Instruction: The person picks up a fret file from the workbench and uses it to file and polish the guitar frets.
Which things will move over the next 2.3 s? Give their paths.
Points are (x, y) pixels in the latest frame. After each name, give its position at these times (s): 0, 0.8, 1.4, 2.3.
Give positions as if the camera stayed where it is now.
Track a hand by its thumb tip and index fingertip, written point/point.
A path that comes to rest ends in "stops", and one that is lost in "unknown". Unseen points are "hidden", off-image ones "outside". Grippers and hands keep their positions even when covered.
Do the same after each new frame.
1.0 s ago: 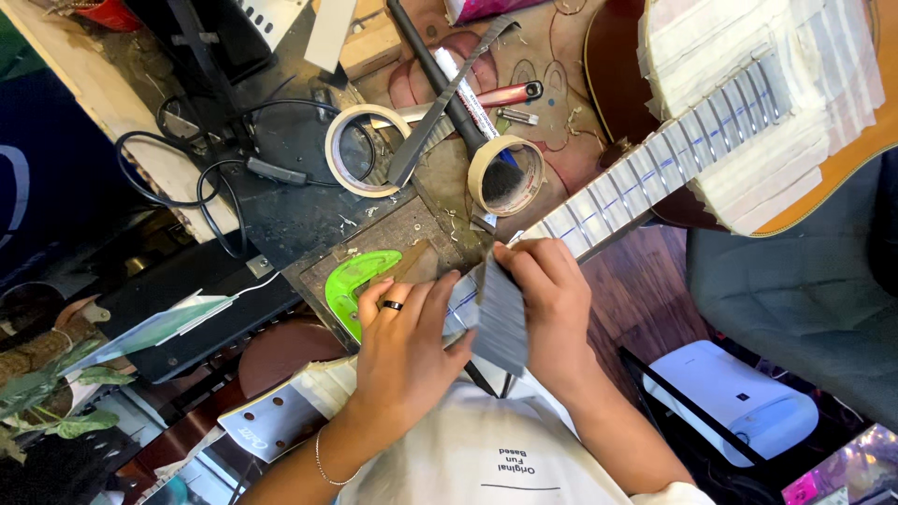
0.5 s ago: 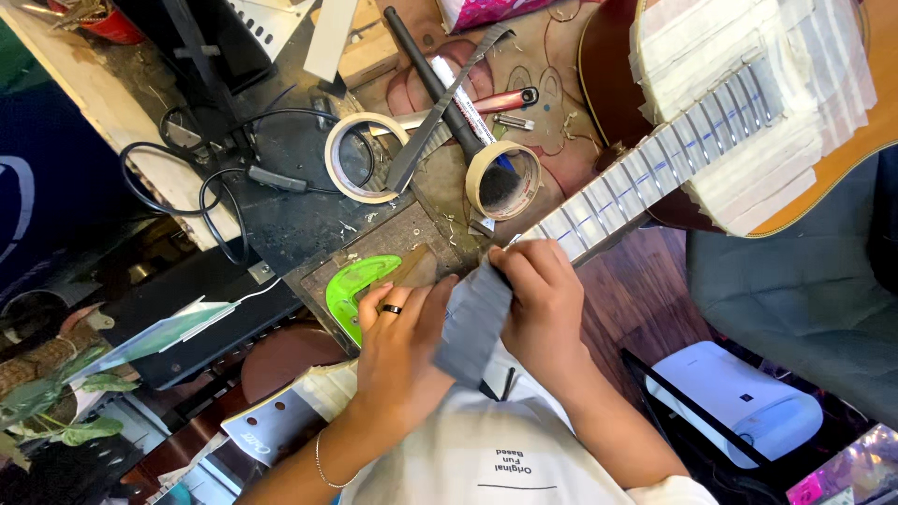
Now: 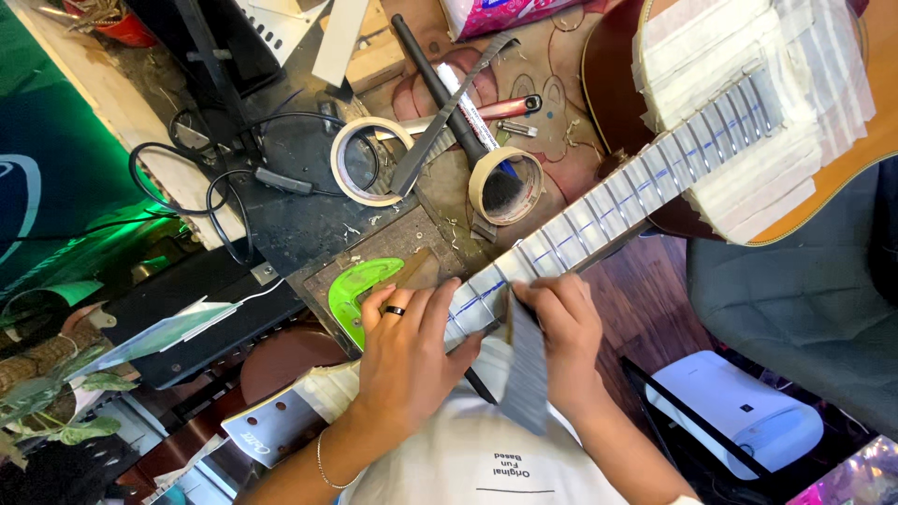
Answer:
gray sandpaper sheet: (522, 359) (495, 293) (499, 291) (534, 371)
right hand: (513, 299)/(516, 291) (490, 285)/(497, 269) (489, 269)/(500, 266) (524, 307)/(522, 308)

